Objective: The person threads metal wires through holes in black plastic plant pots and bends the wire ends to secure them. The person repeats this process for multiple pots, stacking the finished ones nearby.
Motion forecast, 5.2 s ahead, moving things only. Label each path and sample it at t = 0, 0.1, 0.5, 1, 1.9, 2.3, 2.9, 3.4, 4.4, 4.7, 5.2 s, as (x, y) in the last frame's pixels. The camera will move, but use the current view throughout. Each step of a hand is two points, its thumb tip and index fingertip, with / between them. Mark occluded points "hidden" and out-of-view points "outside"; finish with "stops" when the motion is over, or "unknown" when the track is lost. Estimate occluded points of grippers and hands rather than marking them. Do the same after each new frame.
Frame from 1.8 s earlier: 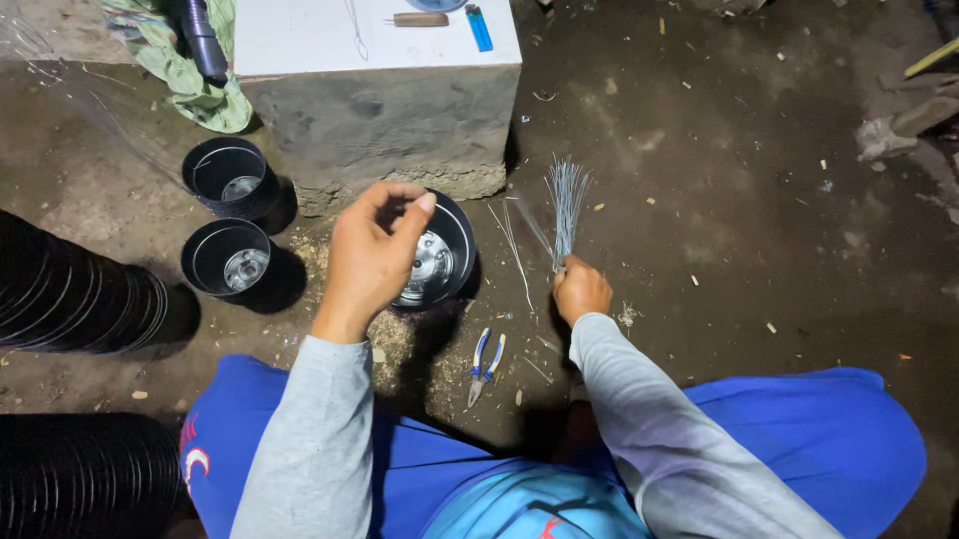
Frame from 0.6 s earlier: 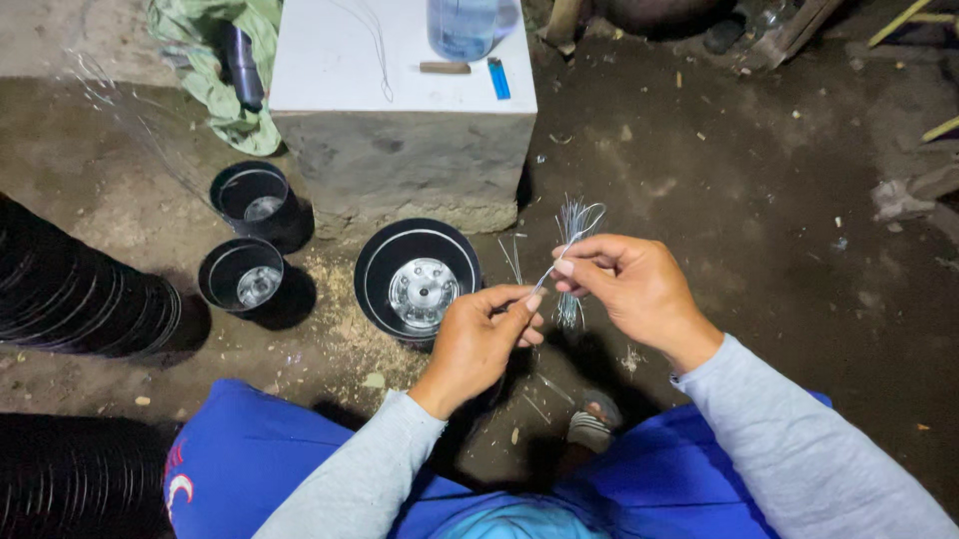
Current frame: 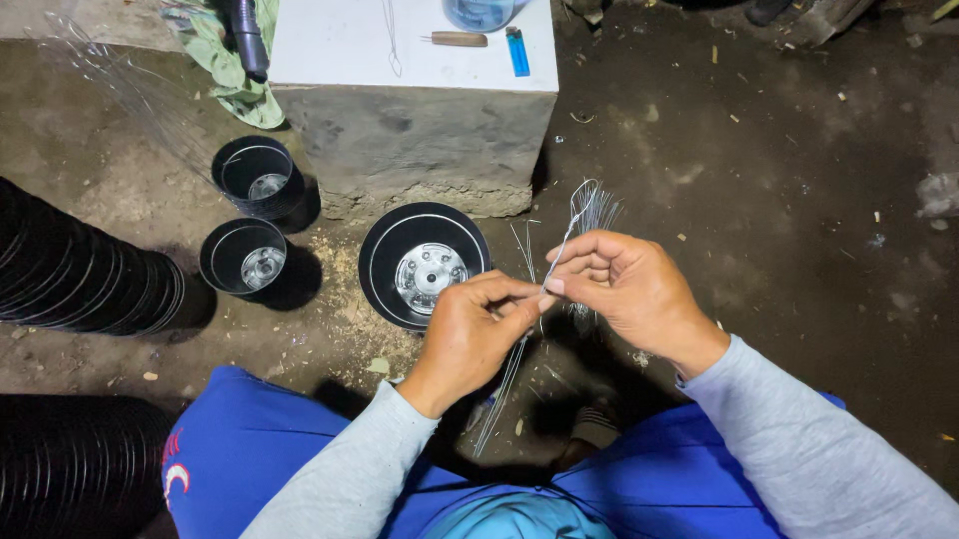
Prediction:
three-legged wire pot hanger: (532, 317) (531, 320) (535, 328) (533, 328) (526, 339) (523, 329) (531, 297) (514, 300) (488, 307) (493, 304) (486, 321)
left hand: (545, 306)/(544, 298) (544, 308)/(542, 302) (539, 312)/(541, 315) (535, 305)/(536, 308) (489, 261)/(508, 234) (474, 271)/(502, 249) (478, 246)/(479, 236) (442, 236)/(468, 219) (440, 238)/(452, 228) (424, 270)/(448, 248) (420, 256)/(439, 254)
right hand: (558, 282)/(551, 265) (555, 284)/(548, 269) (555, 288)/(536, 268) (553, 292)/(535, 267) (530, 322)/(510, 265) (534, 315)/(531, 294) (542, 303)/(540, 295) (522, 299)/(517, 302) (512, 306)/(508, 309) (513, 312)/(506, 324) (509, 320)/(504, 330)

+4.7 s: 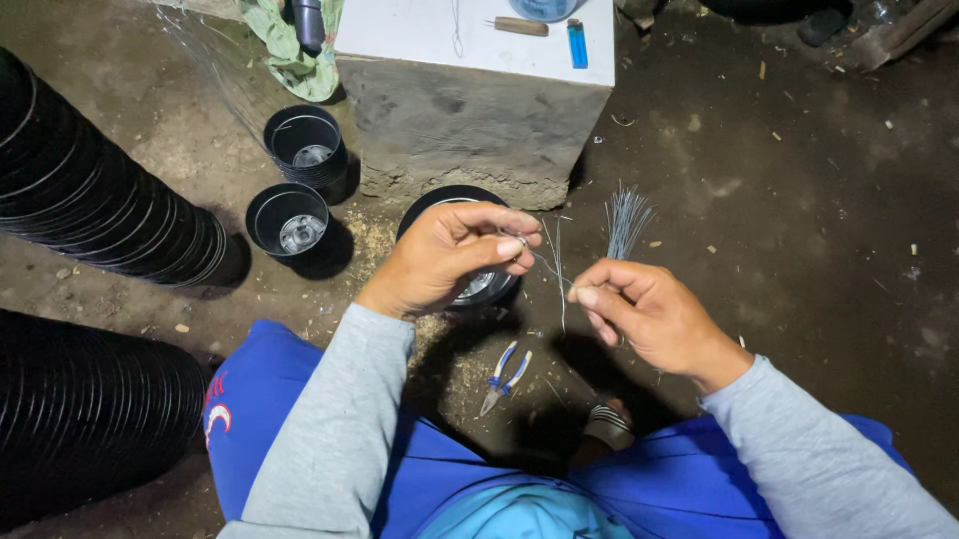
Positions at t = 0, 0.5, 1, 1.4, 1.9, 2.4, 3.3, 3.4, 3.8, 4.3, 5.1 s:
three-legged wire pot hanger: (568, 283) (558, 299) (564, 283) (564, 277) (550, 281) (550, 283) (561, 274) (560, 272) (548, 268) (533, 249) (523, 241)
left hand: (513, 243)/(534, 226) (508, 231)/(521, 232) (512, 235)/(510, 221) (512, 231)/(521, 226) (546, 250)/(548, 237) (550, 252)/(551, 241) (542, 209)/(542, 205) (541, 211)/(542, 207) (513, 192)/(514, 190) (462, 167)/(462, 171) (428, 148)/(431, 144)
right hand: (583, 294)/(573, 305) (578, 301)/(570, 310) (576, 292)/(570, 300) (578, 287)/(575, 289) (564, 279)/(553, 281) (558, 276)/(536, 292) (569, 281)/(550, 301) (567, 282)/(548, 302) (568, 299)/(552, 313) (558, 324)/(560, 295) (562, 318)/(549, 315)

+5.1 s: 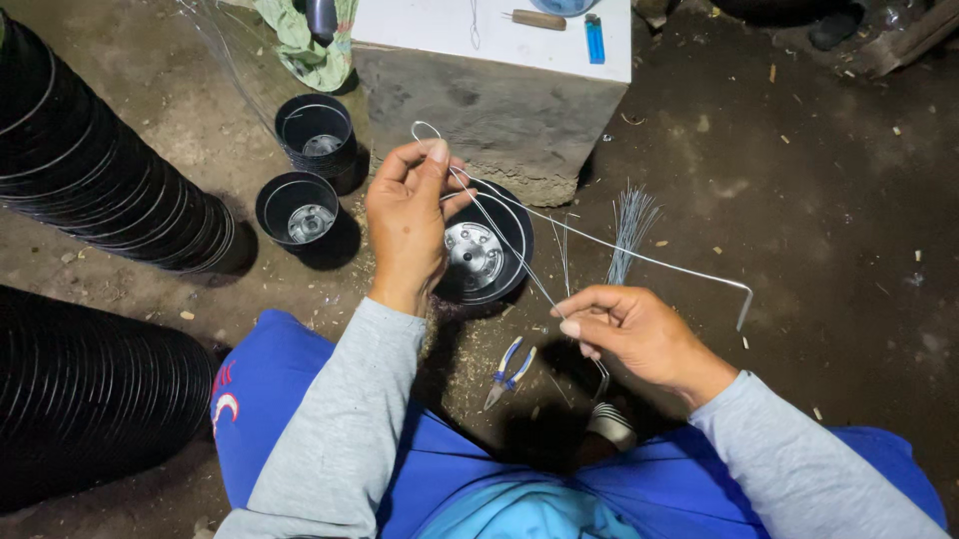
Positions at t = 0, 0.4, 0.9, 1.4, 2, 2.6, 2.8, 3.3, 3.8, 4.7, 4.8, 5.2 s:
three-legged wire pot hanger: (532, 247) (531, 242) (528, 224) (534, 210) (549, 221) (535, 215) (545, 220) (544, 218) (592, 250) (603, 259) stops
left hand: (439, 151)/(442, 148) (426, 146)/(427, 141) (424, 151)/(422, 151) (404, 152)/(410, 156) (423, 143)/(442, 137) (416, 143)/(435, 138) (418, 144)/(435, 136) (452, 149)/(467, 140) (528, 182)/(542, 183) (550, 196)/(575, 184) (547, 195)/(573, 182) (567, 222)/(587, 196)
right hand: (569, 324)/(556, 321) (581, 312)/(584, 319) (581, 308)/(577, 298) (601, 291)/(595, 268) (669, 254)/(656, 235) (598, 308)/(577, 306) (568, 328)/(549, 333) (595, 280)/(571, 272) (594, 276)/(586, 279) (613, 285)/(598, 279) (612, 279)/(597, 275) (643, 267)/(625, 258)

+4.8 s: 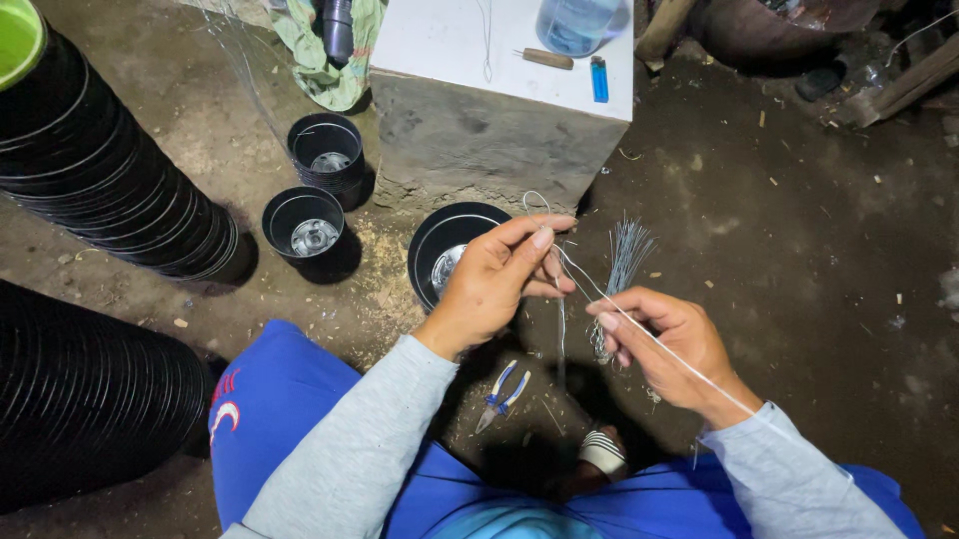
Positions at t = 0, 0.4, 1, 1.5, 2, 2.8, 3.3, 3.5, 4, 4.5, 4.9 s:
three-legged wire pot hanger: (596, 299) (598, 295) (593, 301) (592, 302) (591, 309) (597, 310) (591, 313) (592, 318) (579, 317) (588, 313) (592, 290)
left hand: (546, 235)/(571, 223) (564, 263)/(584, 238) (561, 262)/(581, 253) (560, 258)/(577, 252) (562, 263)/(579, 253) (559, 271)/(579, 268) (566, 263)/(564, 255) (569, 256)/(565, 248) (576, 250)/(567, 239) (543, 230)/(560, 233) (558, 242)/(572, 245)
right hand: (606, 319)/(591, 314) (636, 309)/(619, 299) (624, 313)/(614, 304) (617, 313)/(610, 306) (623, 302)/(613, 293) (622, 324)/(609, 330) (614, 335)/(602, 341) (607, 333)/(597, 340) (580, 337)/(575, 328) (605, 299)/(607, 290) (658, 294)/(658, 284)

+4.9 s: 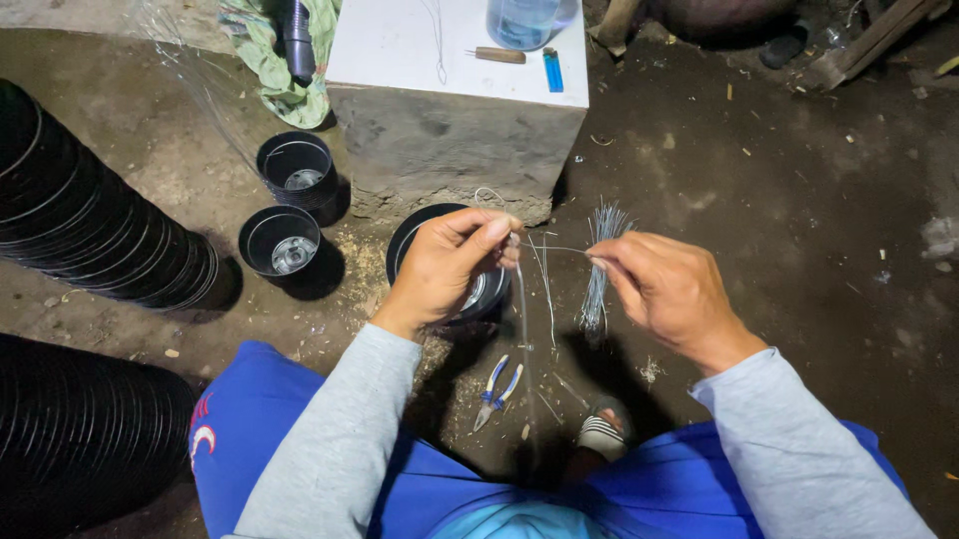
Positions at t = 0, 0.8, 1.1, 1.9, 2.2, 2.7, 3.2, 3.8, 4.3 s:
three-legged wire pot hanger: (536, 269) (560, 276) (561, 274) (512, 262) (518, 263) (502, 267) (516, 132) (477, 124) (477, 123)
black plastic plant pot: (442, 262) (442, 262) (442, 262) (442, 262) (442, 262) (442, 262) (442, 262) (448, 265) (462, 277)
left hand: (498, 227)/(515, 228) (522, 269)/(531, 263) (526, 265)/(535, 260) (435, 182)/(436, 177) (440, 187)/(441, 181) (461, 202)/(460, 186) (251, 188)/(254, 170) (428, 306)/(426, 310) (474, 331)/(475, 329)
right hand: (598, 267)/(596, 256) (627, 300)/(620, 296) (624, 297)/(617, 294) (573, 340)/(574, 332) (571, 336)/(576, 327) (546, 363)/(542, 363) (573, 302)/(575, 294) (561, 287)/(565, 278) (558, 299)/(563, 290)

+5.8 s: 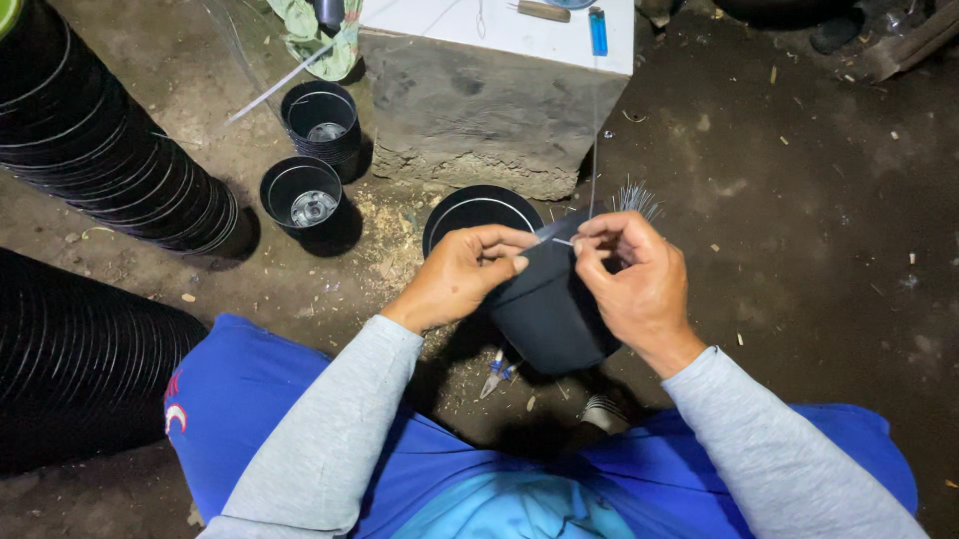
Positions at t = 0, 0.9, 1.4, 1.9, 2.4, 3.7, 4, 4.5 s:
three-legged wire pot hanger: (593, 120) (588, 124) (543, 132) (540, 131) (525, 121) (498, 181) (498, 185) (523, 129)
black plastic plant pot: (551, 302) (555, 349) (547, 316) (548, 320) (541, 309) (516, 299) (527, 304) (522, 328)
left hand: (520, 267)/(537, 249) (537, 306)/(546, 298) (529, 271)/(537, 267) (534, 275)/(543, 270) (532, 276)/(534, 264) (525, 306)/(532, 301) (532, 310)/(536, 309) (540, 305)/(536, 274)
right hand: (579, 243)/(585, 231) (596, 229)/(599, 216) (573, 265)/(577, 253) (570, 264)/(577, 255) (566, 265)/(575, 255) (538, 312)/(548, 306) (548, 317)/(557, 310) (563, 309)/(558, 295)

